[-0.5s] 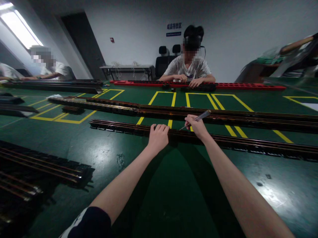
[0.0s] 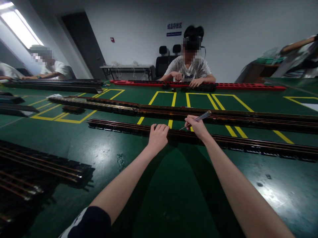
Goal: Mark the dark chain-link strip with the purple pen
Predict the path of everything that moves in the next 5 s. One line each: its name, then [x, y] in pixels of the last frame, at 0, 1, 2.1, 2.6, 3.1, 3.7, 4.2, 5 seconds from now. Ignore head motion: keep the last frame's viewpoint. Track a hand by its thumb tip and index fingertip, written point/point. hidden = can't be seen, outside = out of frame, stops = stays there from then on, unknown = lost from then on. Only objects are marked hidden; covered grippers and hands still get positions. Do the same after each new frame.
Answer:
dark chain-link strip: [201, 138] [201, 138] [201, 138] [195, 137] [190, 137] stops
left hand: [163, 133]/[170, 128] [172, 135]/[171, 128] [172, 135]/[172, 129] [168, 134]/[171, 129] [166, 132]/[171, 129] [164, 132]/[171, 129] [164, 132]/[171, 128] [174, 136]/[170, 129]

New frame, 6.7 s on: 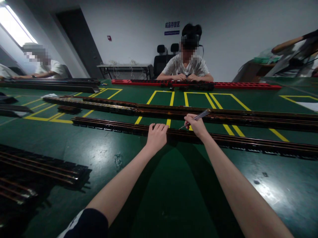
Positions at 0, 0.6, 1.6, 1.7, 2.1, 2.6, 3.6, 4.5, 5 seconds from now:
dark chain-link strip: [180, 135] [177, 135] [177, 134] [177, 134] [177, 134] [174, 134] [168, 133] stops
left hand: [164, 132]/[170, 128] [161, 132]/[169, 128] [172, 135]/[169, 128] [172, 134]/[169, 129] [171, 134]/[169, 128] [167, 133]/[170, 128] [162, 132]/[169, 128] [161, 132]/[169, 127] [169, 135]/[170, 128]

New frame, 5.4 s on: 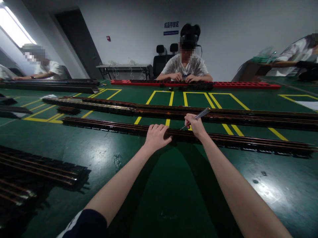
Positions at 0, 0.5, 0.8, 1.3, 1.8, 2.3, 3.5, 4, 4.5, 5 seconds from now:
dark chain-link strip: [167, 133] [167, 133] [167, 133] [162, 132] [157, 132] stops
left hand: [171, 136]/[168, 128] [170, 134]/[168, 128] [170, 134]/[169, 128] [166, 134]/[169, 128] [163, 132]/[168, 128] [162, 132]/[168, 128] [161, 132]/[168, 128] [165, 133]/[169, 127] [171, 136]/[169, 128] [172, 135]/[169, 128]

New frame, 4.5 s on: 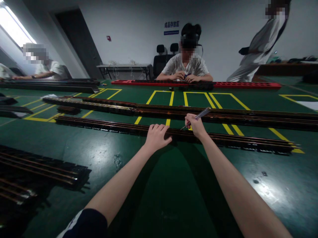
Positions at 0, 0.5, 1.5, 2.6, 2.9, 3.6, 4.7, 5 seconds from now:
dark chain-link strip: [156, 132] [156, 132] [156, 131] [149, 131] [146, 130] stops
left hand: [171, 136]/[169, 128] [172, 135]/[169, 128] [172, 134]/[169, 128] [164, 132]/[169, 128] [162, 131]/[168, 127] [163, 133]/[169, 127] [171, 133]/[169, 128] [170, 133]/[170, 127]

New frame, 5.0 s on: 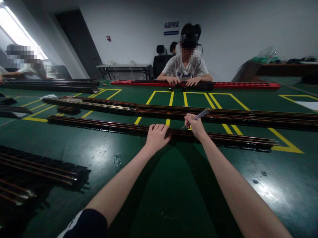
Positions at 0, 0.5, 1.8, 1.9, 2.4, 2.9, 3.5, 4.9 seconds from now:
dark chain-link strip: [145, 130] [141, 130] [136, 130] [136, 129] [136, 129] [136, 129] [136, 129] [128, 128]
left hand: [170, 134]/[169, 128] [167, 133]/[169, 128] [161, 132]/[169, 128] [161, 132]/[168, 128] [165, 133]/[169, 127] [171, 135]/[168, 129] [171, 134]/[169, 129] [161, 132]/[168, 128]

